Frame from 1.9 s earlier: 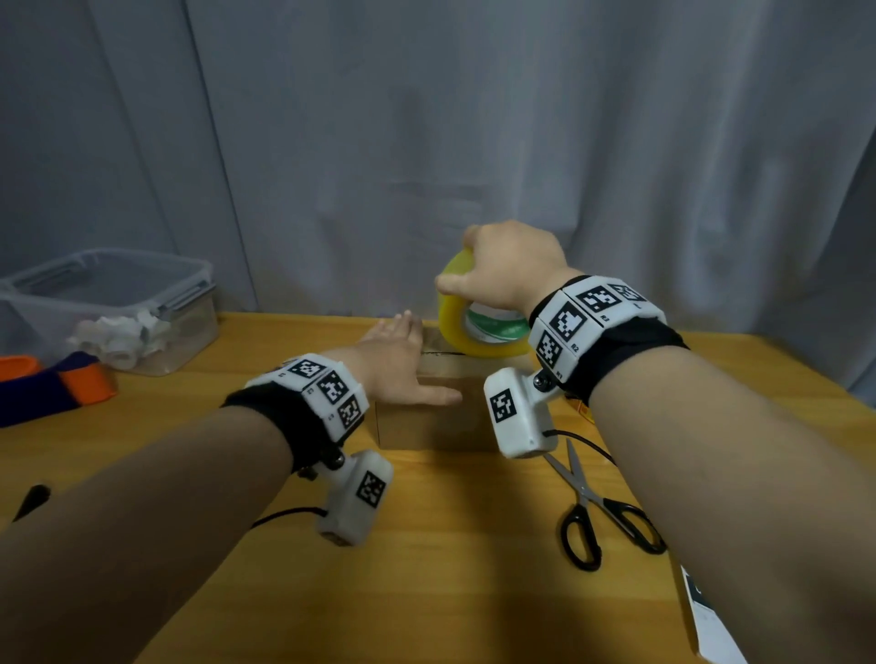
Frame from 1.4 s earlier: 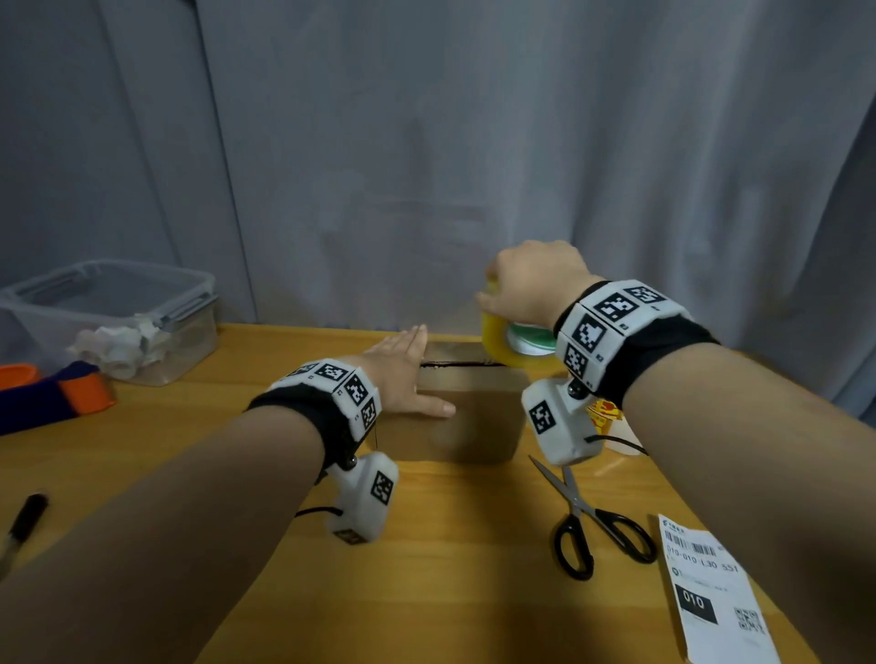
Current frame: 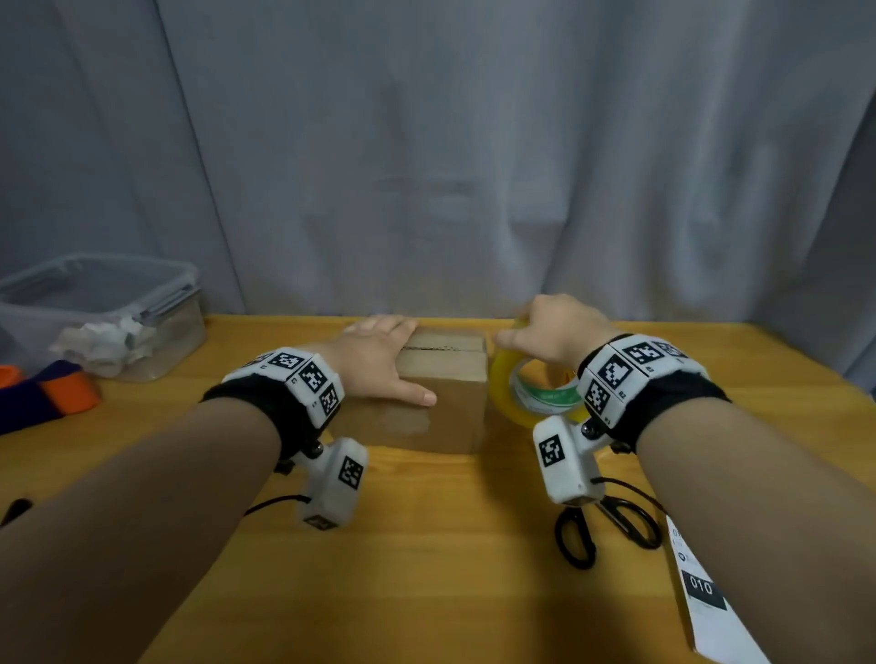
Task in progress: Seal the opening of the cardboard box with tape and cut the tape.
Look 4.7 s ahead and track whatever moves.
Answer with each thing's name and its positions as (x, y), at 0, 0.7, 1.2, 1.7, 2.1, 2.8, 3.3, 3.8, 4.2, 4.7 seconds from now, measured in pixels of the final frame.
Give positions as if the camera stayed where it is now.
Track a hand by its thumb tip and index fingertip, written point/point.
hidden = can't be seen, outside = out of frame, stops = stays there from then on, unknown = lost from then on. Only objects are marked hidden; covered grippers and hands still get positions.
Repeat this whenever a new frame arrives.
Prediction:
brown cardboard box: (416, 392) (416, 392) (416, 392) (411, 365) (436, 370) (435, 357) (498, 350) (496, 347) (492, 346) (498, 341)
yellowish packing tape roll: (539, 382) (533, 398) (529, 397) (495, 407) (510, 447) (493, 426) (466, 437) (407, 399) (397, 417) (403, 409)
left hand: (435, 397)/(417, 317) (453, 386)/(426, 322) (477, 393)/(456, 338) (460, 335)/(430, 339) (472, 350)/(463, 319) (460, 334)/(454, 312) (495, 318)/(472, 338) (447, 381)/(450, 341) (440, 395)/(441, 364) (447, 373)/(436, 347)
right hand: (492, 332)/(522, 335) (471, 343)/(517, 351) (472, 343)/(526, 349) (480, 386)/(473, 338) (471, 378)/(469, 377) (492, 349)/(492, 371) (502, 339)/(514, 380) (456, 341)/(460, 314) (453, 350)/(462, 310) (456, 331)/(466, 311)

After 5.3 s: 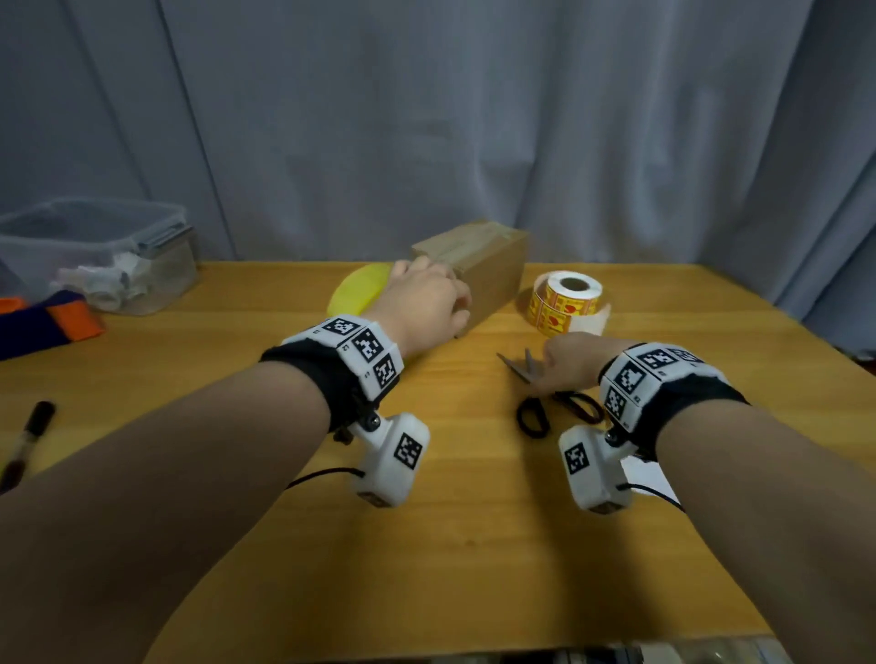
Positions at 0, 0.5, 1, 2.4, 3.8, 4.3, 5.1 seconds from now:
brown cardboard box: (474, 271) (474, 271) (474, 271) (474, 271) (474, 271) (474, 271) (439, 270)
yellowish packing tape roll: (370, 301) (389, 328) (397, 303) (367, 324) (371, 346) (356, 337) (331, 346)
black-handled scissors: (545, 392) (529, 363) (498, 306) (463, 347) (474, 365) stops
left hand: (471, 306)/(472, 301) (422, 275)/(426, 277) (427, 266)/(405, 275) (395, 275)/(395, 280) (419, 286)/(411, 294) (401, 295)/(401, 271) (402, 259)/(401, 240)
right hand: (523, 388)/(556, 383) (530, 363)/(523, 349) (488, 324)/(502, 348) (468, 334)/(467, 332) (415, 290)/(415, 291) (415, 300)/(439, 326) (434, 298)/(432, 247)

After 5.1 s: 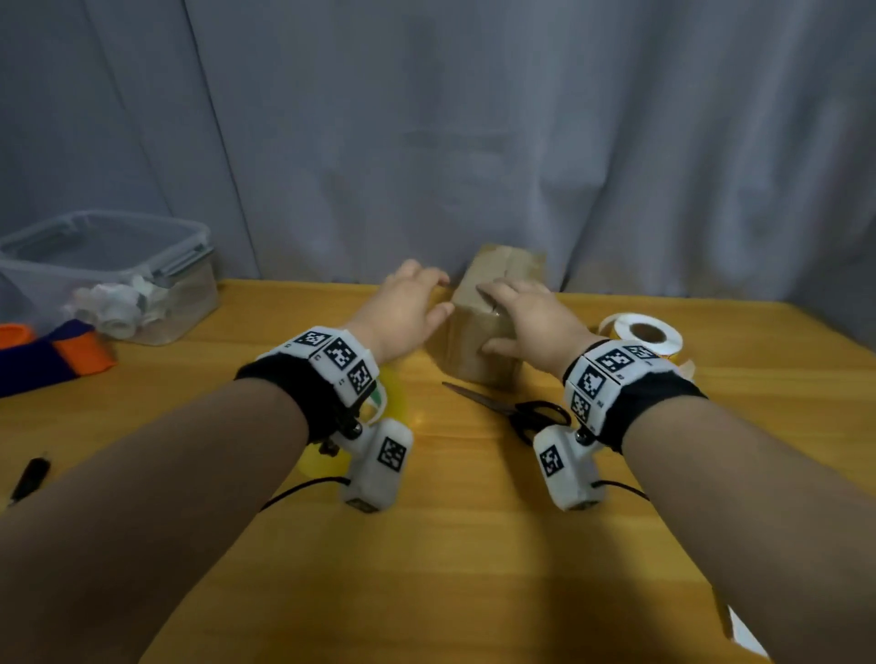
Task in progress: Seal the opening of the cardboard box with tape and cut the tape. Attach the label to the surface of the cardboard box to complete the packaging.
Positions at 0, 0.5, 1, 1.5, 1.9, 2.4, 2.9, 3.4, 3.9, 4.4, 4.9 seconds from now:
brown cardboard box: (489, 312) (497, 330) (498, 335) (507, 350) (483, 337) (478, 344) stops
roll of yellow-red fragile stickers: (645, 341) (645, 341) (645, 341) (645, 341) (645, 341) (639, 349) (654, 361) (652, 364) (652, 358) (653, 361) (646, 355)
left hand: (447, 303)/(446, 277) (472, 324)/(471, 266) (489, 330)/(464, 275) (456, 287)/(443, 324) (444, 296)/(408, 287) (532, 333)/(534, 325) (640, 430)/(623, 401) (615, 420)/(606, 405) (615, 401)/(596, 395) (597, 389)/(591, 390) (565, 364)/(564, 369)
right hand: (483, 347)/(482, 284) (578, 335)/(529, 301) (535, 343)/(546, 295) (585, 317)/(578, 325) (546, 327)/(539, 327) (645, 392)/(649, 361) (612, 449)/(605, 434) (612, 443)/(597, 424) (597, 434)/(593, 420) (602, 440)/(589, 412) (649, 431)/(631, 412)

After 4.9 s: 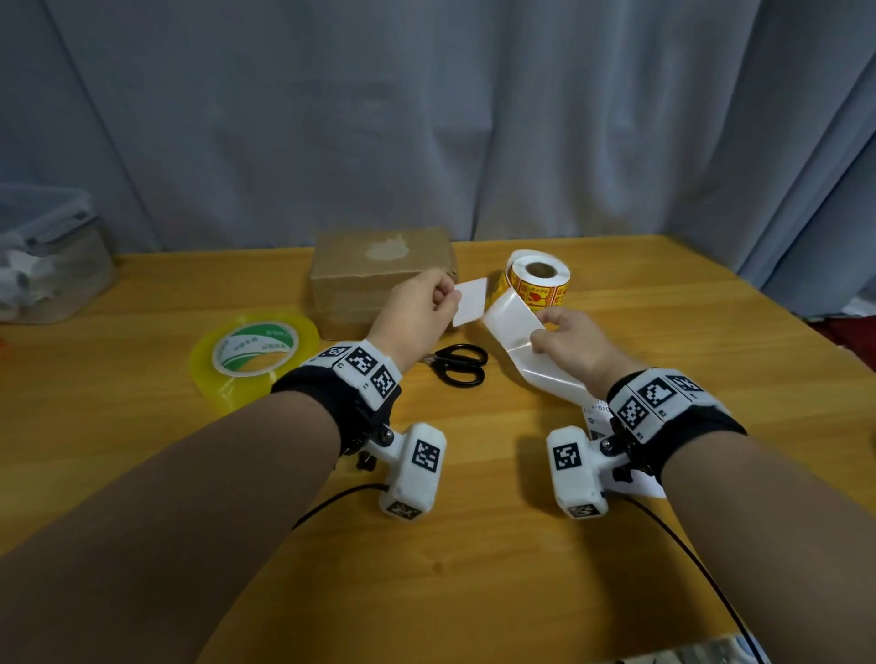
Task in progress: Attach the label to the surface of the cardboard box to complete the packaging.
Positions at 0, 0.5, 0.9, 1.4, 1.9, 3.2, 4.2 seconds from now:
yellow-red fragile sticker: (469, 301) (459, 267) (395, 231) (369, 229) (371, 246) (370, 246) (380, 311)
left hand: (457, 287)/(457, 292) (452, 265)/(443, 263) (369, 216)/(358, 221) (362, 218)/(354, 240) (358, 232)/(338, 245) (359, 245)/(326, 248) (359, 252)/(351, 248)
right hand: (536, 339)/(522, 327) (469, 236)/(455, 266) (407, 222)/(405, 236) (374, 220)/(410, 187) (371, 232)/(405, 201) (409, 242)/(440, 219) (456, 281)/(461, 243)

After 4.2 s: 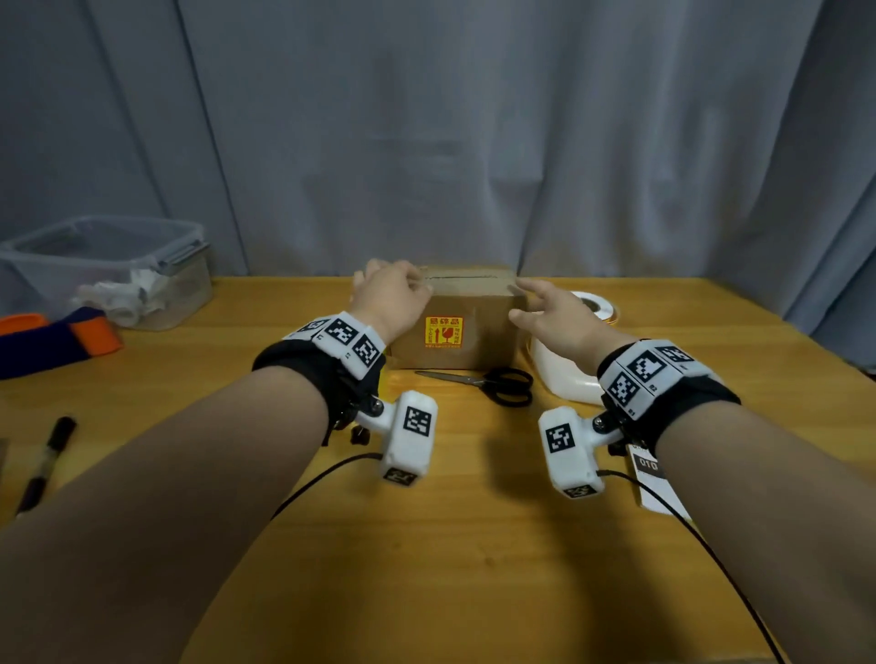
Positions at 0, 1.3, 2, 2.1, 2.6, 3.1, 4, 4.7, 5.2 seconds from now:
brown cardboard box: (454, 318) (454, 338) stops
yellow-red fragile sticker: (443, 331) (444, 361) stops
white printed shipping label: (658, 478) (503, 429) (483, 445) (483, 439) (475, 436) (467, 440) (475, 367) (479, 363) (462, 352)
left hand: (428, 281)/(419, 277) (460, 403)/(447, 420) (467, 386)/(474, 399) (463, 381)/(476, 388) (461, 379)/(471, 381) (454, 375)/(460, 387) (450, 362)/(456, 375) (480, 344)/(478, 343) (448, 353)/(444, 362)
right hand: (511, 309)/(515, 277) (485, 386)/(500, 406) (473, 400)/(464, 374) (480, 389)/(470, 365) (477, 386)/(468, 362) (464, 381)/(454, 371) (487, 349)/(478, 357) (476, 345)/(470, 334) (481, 337)/(476, 346)

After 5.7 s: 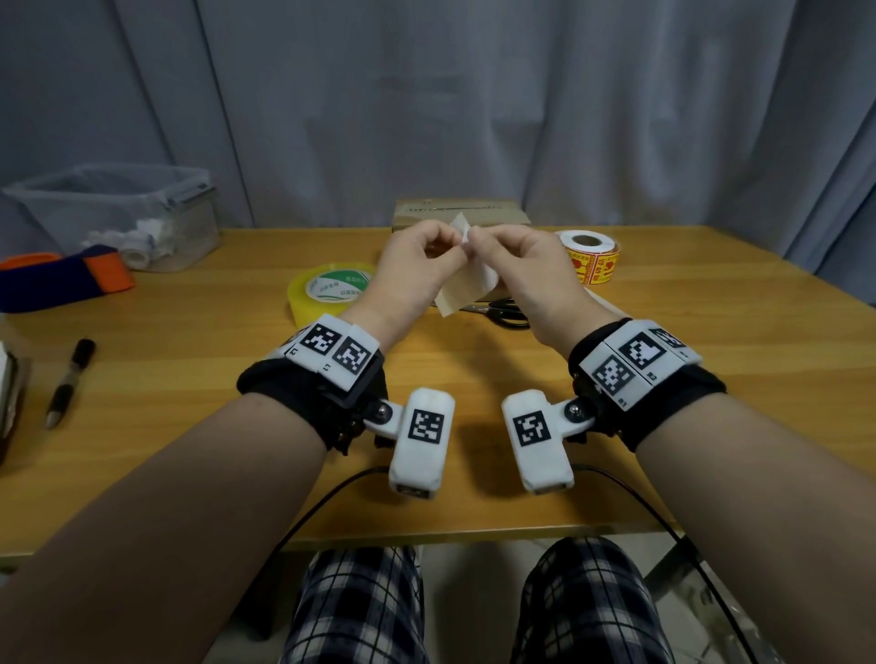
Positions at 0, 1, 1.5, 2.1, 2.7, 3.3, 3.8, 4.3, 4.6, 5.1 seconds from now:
white printed shipping label: (465, 268) (508, 262) (526, 270) (537, 272) (573, 253) (499, 239) (465, 141) (454, 152) (453, 150) (451, 191)
white label backing paper: hidden (460, 263) (443, 276) (428, 274) (423, 276) (457, 356) stops
left hand: (475, 241)/(471, 248) (435, 248)/(433, 255) (410, 265)/(404, 274) (381, 258)/(374, 267) (407, 267)/(401, 269) (446, 233)/(450, 260) (465, 145)/(462, 156) (441, 149)/(452, 139) (431, 149)/(428, 138) (424, 181)/(419, 178)
right hand: (474, 228)/(458, 245) (538, 237)/(537, 271) (570, 246)/(559, 271) (597, 249)/(581, 268) (610, 236)/(588, 246) (516, 206)/(507, 220) (452, 163)/(457, 172) (475, 143)/(468, 144) (488, 142)/(475, 139) (472, 179)/(474, 187)

